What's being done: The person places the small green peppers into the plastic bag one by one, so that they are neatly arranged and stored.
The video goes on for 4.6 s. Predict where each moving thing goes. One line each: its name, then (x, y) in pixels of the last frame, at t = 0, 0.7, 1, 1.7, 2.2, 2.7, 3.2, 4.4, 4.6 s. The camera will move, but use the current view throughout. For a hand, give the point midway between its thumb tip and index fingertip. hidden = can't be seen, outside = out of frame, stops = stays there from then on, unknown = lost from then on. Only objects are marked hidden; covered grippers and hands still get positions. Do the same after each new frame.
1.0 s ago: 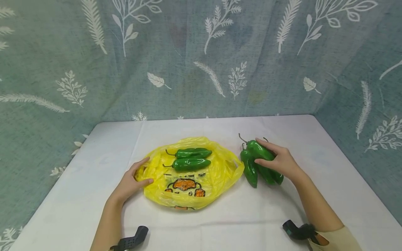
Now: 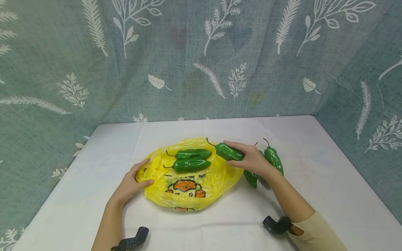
small green pepper: (230, 153) (210, 156) (202, 160) (187, 169) (186, 176) stops
right hand: (218, 153) (199, 157) (191, 160) (177, 171) (174, 177) (175, 175) (177, 172) (195, 161) (199, 159)

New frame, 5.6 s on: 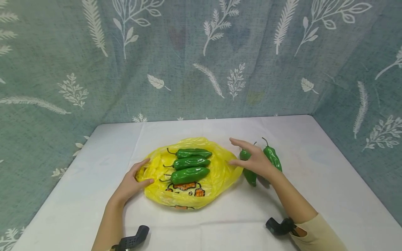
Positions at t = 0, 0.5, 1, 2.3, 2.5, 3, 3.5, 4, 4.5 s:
small green pepper: (273, 160) (273, 160) (273, 160) (273, 157) (273, 157) (274, 153) (272, 149) (265, 147) (253, 148)
right hand: (223, 152) (240, 152) (256, 152) (263, 156) (264, 155) (265, 152) (263, 148) (255, 147) (243, 147)

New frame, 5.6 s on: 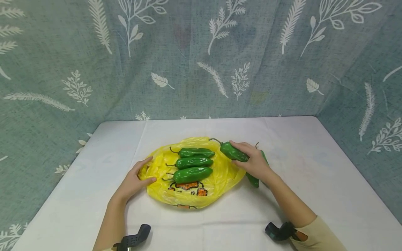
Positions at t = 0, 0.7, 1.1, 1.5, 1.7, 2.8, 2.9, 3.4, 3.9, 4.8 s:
small green pepper: (234, 152) (212, 162) (201, 169) (192, 178) (191, 181) (193, 187) (193, 187) (195, 187) stops
right hand: (224, 152) (202, 162) (190, 170) (185, 179) (183, 183) (183, 186) (183, 185) (188, 179) (197, 175) (217, 168)

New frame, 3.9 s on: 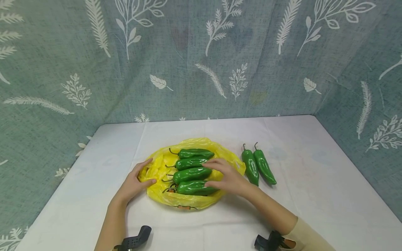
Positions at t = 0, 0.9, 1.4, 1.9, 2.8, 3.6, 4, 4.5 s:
small green pepper: (264, 167) (264, 167) (264, 167) (264, 167) (264, 167) (269, 158) (270, 157) (270, 155)
right hand: (197, 175) (216, 168) (230, 161) (243, 156) (252, 154) (257, 154) (258, 153) (258, 150)

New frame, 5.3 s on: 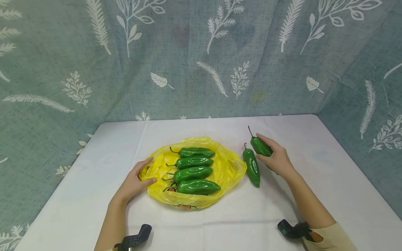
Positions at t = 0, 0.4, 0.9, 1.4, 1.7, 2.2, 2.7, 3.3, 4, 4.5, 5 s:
small green pepper: (263, 149) (254, 146) (240, 144) (225, 145) (218, 145) (206, 147) (200, 150) (196, 151) (196, 152) (199, 153) (201, 153)
right hand: (249, 145) (240, 143) (225, 141) (212, 143) (205, 143) (196, 146) (190, 150) (187, 151) (186, 151) (187, 150) (191, 149)

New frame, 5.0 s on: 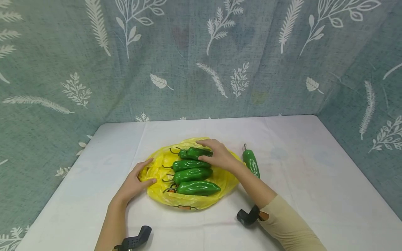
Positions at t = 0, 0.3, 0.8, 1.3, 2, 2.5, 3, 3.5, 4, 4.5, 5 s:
small green pepper: (251, 165) (251, 165) (251, 165) (251, 165) (251, 165) (251, 165) (252, 168) (256, 163) (257, 159) (255, 154) (253, 152)
right hand: (190, 150) (194, 149) (205, 148) (219, 148) (236, 146) (238, 149) (237, 153) (240, 154) (242, 151) (243, 147) (240, 145)

